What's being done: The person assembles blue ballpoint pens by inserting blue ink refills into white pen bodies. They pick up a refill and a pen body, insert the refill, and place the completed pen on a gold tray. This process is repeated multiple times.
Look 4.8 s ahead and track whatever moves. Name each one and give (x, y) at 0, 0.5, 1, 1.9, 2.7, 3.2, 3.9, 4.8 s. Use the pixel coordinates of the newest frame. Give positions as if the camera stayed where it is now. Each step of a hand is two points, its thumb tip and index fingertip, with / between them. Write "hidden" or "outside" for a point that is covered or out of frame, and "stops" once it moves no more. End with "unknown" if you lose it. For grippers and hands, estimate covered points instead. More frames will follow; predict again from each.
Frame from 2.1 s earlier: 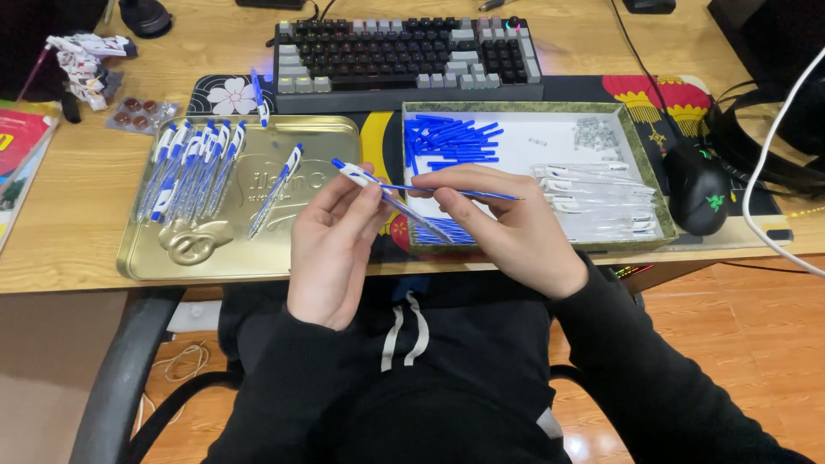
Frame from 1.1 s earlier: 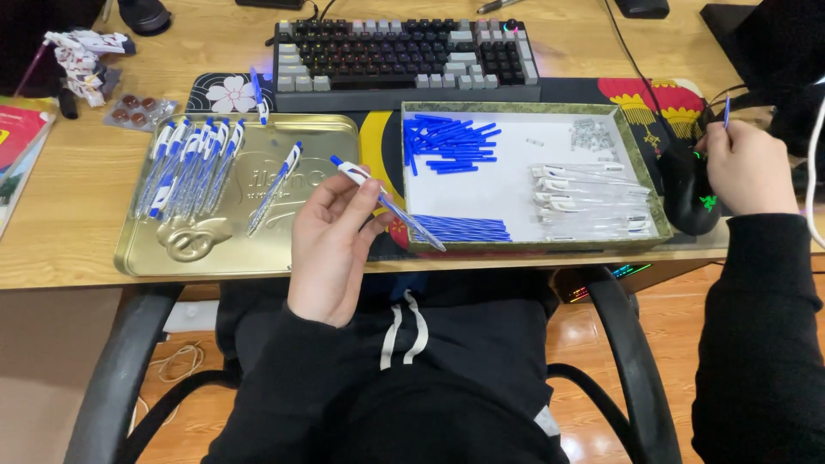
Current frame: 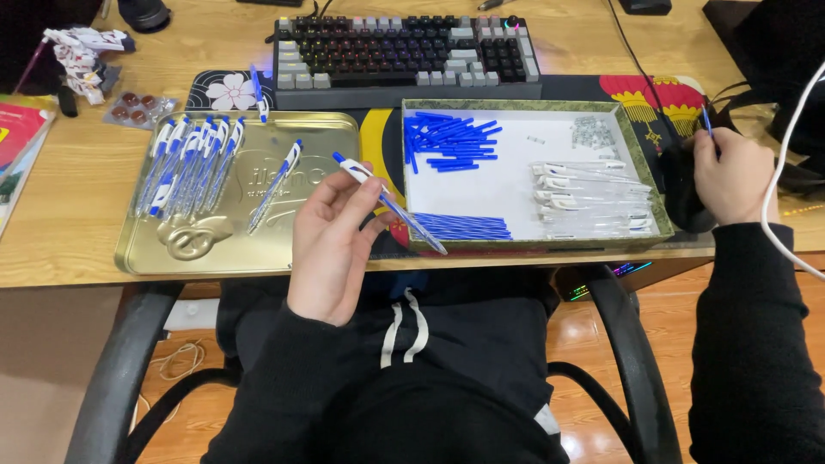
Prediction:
thin blue ink refill: (706, 120) (720, 119) (482, 196) (487, 204) (487, 187) (544, 157) (513, 163) (425, 309)
clear pen with white clip: (391, 204) (409, 220) (405, 216) (411, 215) (435, 218) (463, 223) (508, 261) (416, 300)
blue pen plunger: (339, 157) (366, 158) (359, 161) (374, 170) (454, 195) (500, 163) hidden hidden
left hand: (373, 184)/(372, 172) (397, 196)/(396, 177) (390, 193)/(389, 174) (413, 203)/(411, 184) (448, 232)/(441, 209) (375, 187)/(403, 185) (400, 269)/(408, 274) (423, 295)/(416, 296)
right hand: (702, 132)/(707, 163) (741, 94)/(690, 108) (470, 193)/(438, 189) (465, 198)/(430, 200) (448, 201)/(441, 194) (499, 174)/(487, 177) (480, 180)/(469, 196) (408, 297)/(404, 281)

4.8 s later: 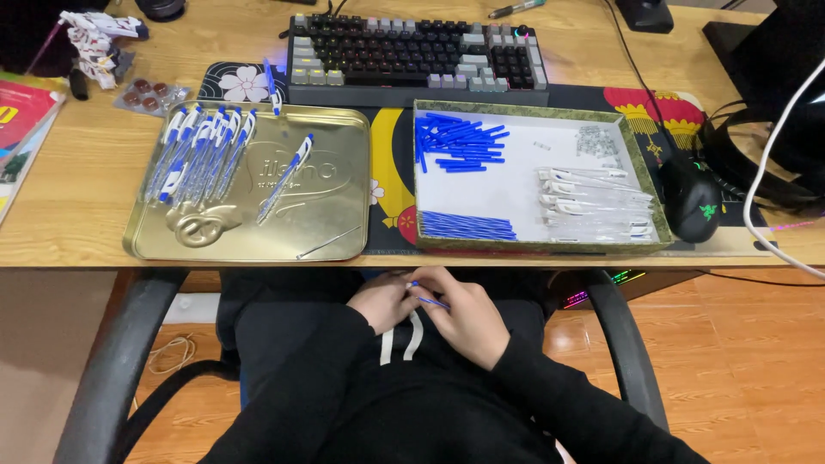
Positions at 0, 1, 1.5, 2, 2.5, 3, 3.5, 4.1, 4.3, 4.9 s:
thin blue ink refill: (432, 303) (546, 153) (603, 117) (524, 116) (439, 111) (475, 151) (481, 176) (549, 124) (518, 124) (705, 14)
clear pen with white clip: (423, 294) (430, 189) (400, 191) (410, 203) (409, 208) (410, 190) (415, 208) (484, 150) (466, 140) (596, 1)
blue pen plunger: hidden (471, 168) (529, 128) (487, 131) hidden hidden hidden hidden hidden hidden
left hand: (427, 291)/(419, 292) (429, 199)/(432, 193) (409, 192)/(420, 196) (424, 204)/(426, 203) (420, 211)/(426, 207) (409, 199)/(418, 162) (411, 189)/(412, 150) (433, 205)/(443, 194) (441, 213)/(453, 203) (441, 215)/(455, 206)
right hand: (415, 291)/(411, 275) (488, 157)/(479, 153) (559, 102)/(553, 104) (487, 139)/(482, 121) (441, 137)/(445, 130) (432, 171)/(423, 155) (438, 193)/(432, 174) (478, 147)/(479, 130) (458, 138)/(455, 132) (633, 3)/(625, 18)

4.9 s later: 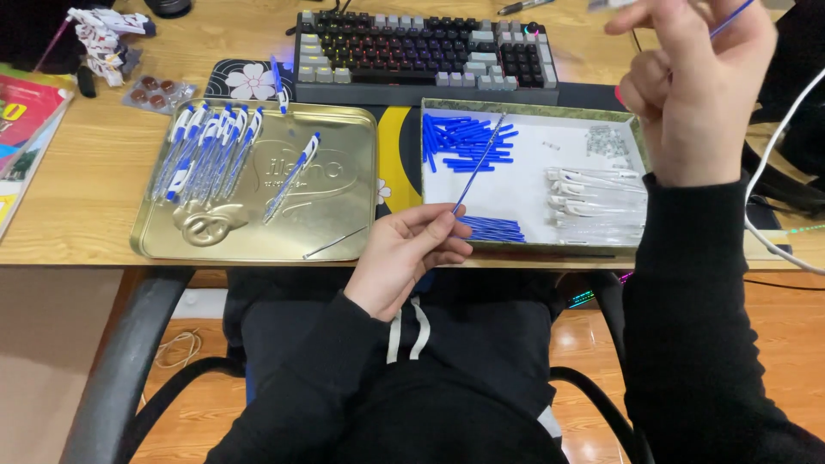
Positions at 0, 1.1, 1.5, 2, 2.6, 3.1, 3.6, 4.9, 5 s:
thin blue ink refill: (731, 18) (649, 162) (643, 167) (649, 165) (583, 153) (572, 125) (614, 104) (497, 163) (510, 156)
clear pen with white clip: (616, 4) (611, 185) (604, 188) (604, 188) hidden hidden hidden hidden hidden
thin blue ink refill: (478, 165) (465, 153) (465, 154) (467, 154) (484, 171) (487, 176) (486, 181) (466, 168) (470, 163)
small metal spring: (500, 121) (479, 106) (481, 107) (484, 108) (506, 132) (513, 136) (561, 109) hidden hidden
right hand: (655, 7)/(646, 21) (618, 192)/(617, 190) (612, 197)/(610, 190) (613, 202)/(613, 190) (517, 161)/(502, 145) (504, 153)/(502, 154) (545, 128)/(547, 132) (476, 173)/(459, 174) (473, 165)/(456, 159)

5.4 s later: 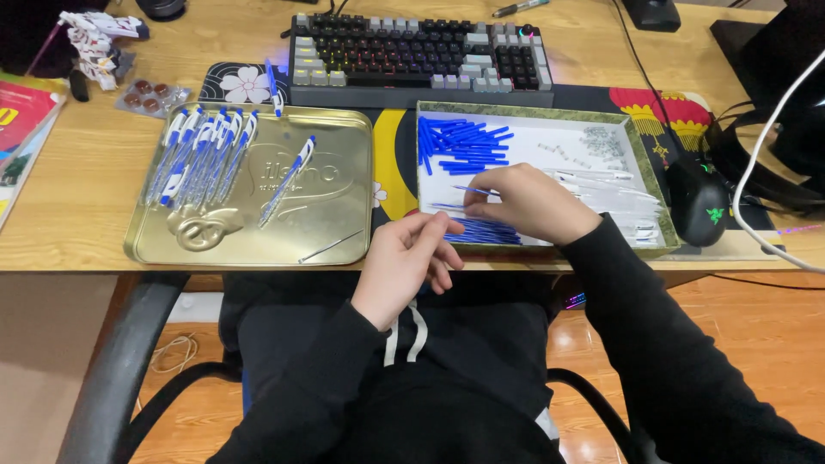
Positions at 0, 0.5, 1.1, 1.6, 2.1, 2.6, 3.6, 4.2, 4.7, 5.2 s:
thin blue ink refill: (477, 191) (468, 193) (461, 197) (459, 201) (456, 204) (465, 187) (482, 172) (544, 151) (544, 169) (546, 164)
clear pen with white clip: (239, 156) (239, 156) (239, 156) (239, 156) (248, 140) (241, 168) (465, 233) (437, 222) (427, 221) (429, 210)
blue pen plunger: (255, 112) (255, 112) (255, 112) (255, 112) (252, 111) (246, 127) (481, 161) (469, 154) (436, 149) (402, 143)
left hand: (439, 216)/(460, 228) (444, 218)/(464, 232) (275, 143)/(289, 139) (286, 185)/(271, 154) (289, 186)/(274, 154) (240, 194)/(243, 174) (458, 223)/(465, 205) (451, 217)/(445, 191) (422, 193)/(432, 181) (418, 187)/(417, 174)
right hand: (467, 209)/(470, 204) (465, 215)/(469, 212) (462, 216)/(460, 213) (456, 222)/(453, 215) (442, 228)/(445, 221) (454, 200)/(450, 196) (458, 179)/(448, 166) (516, 132)/(472, 149) (553, 129)/(484, 156) (539, 131)/(477, 154)

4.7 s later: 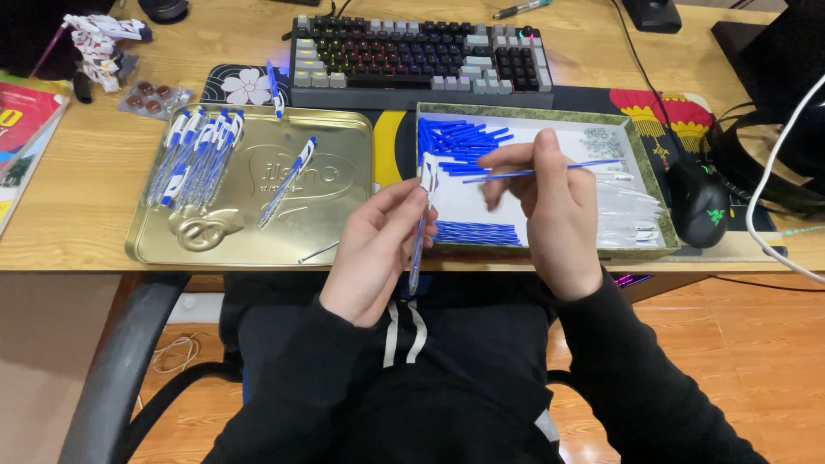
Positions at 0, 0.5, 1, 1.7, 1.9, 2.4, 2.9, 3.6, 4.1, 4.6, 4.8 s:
thin blue ink refill: (541, 171) (543, 166) (486, 202) (479, 215) (491, 201) (501, 170) (497, 165) (532, 158) (525, 132) (449, 159) (445, 150)
clear pen with white clip: (421, 224) (424, 213) (423, 204) (417, 203) (425, 203) (438, 218) (451, 225) (473, 236) (471, 269) (462, 261) (462, 261)
blue pen plunger: (431, 152) (397, 147) (379, 149) (382, 150) (399, 154) (421, 160) (467, 182) (487, 200) (491, 148) hidden hidden
left hand: (420, 195)/(430, 183) (416, 189)/(416, 177) (410, 185)/(409, 172) (410, 187)/(399, 173) (427, 193)/(418, 176) (441, 204)/(432, 192) (463, 225)/(455, 204) (473, 246)/(479, 240) (478, 265)/(485, 249) (471, 260)/(475, 242) (472, 259)/(476, 240)
right hand: (549, 131)/(481, 159) (536, 134)/(475, 157) (458, 195)/(438, 187) (446, 205)/(428, 196) (462, 193)/(443, 188) (491, 160)/(464, 193) (463, 182)/(450, 179) (492, 178)/(474, 189) (496, 140)/(485, 144) (459, 175)/(455, 163) (455, 174)/(456, 161)

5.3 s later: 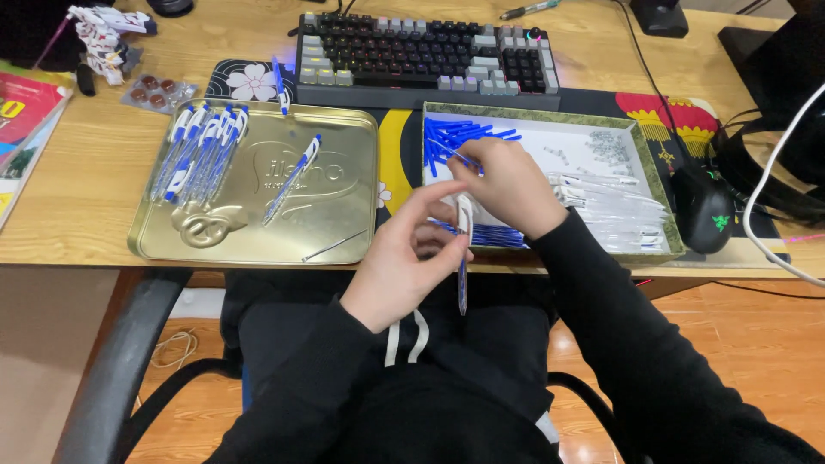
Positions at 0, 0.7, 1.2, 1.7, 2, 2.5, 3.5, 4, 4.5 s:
thin blue ink refill: (459, 156) (481, 183) (464, 231) hidden hidden hidden hidden hidden hidden
clear pen with white clip: (463, 251) (435, 194) (441, 211) (502, 233) (510, 243) (472, 285) (487, 276) (494, 267) (485, 232)
left hand: (465, 241)/(464, 182) (386, 177)/(393, 158) (409, 176)/(419, 160) (427, 197)/(444, 199) (486, 342)/(482, 342) (416, 275)/(419, 280) (411, 278)/(421, 280) (452, 314)/(448, 311) (443, 214)/(450, 201)
right hand: (451, 161)/(457, 168) (457, 213)/(443, 189) (445, 242)/(431, 243) (485, 207)/(497, 132) (492, 206)/(483, 157) (440, 258)/(412, 225) (456, 250)/(438, 210) (463, 246)/(450, 186) (464, 239)/(452, 192)

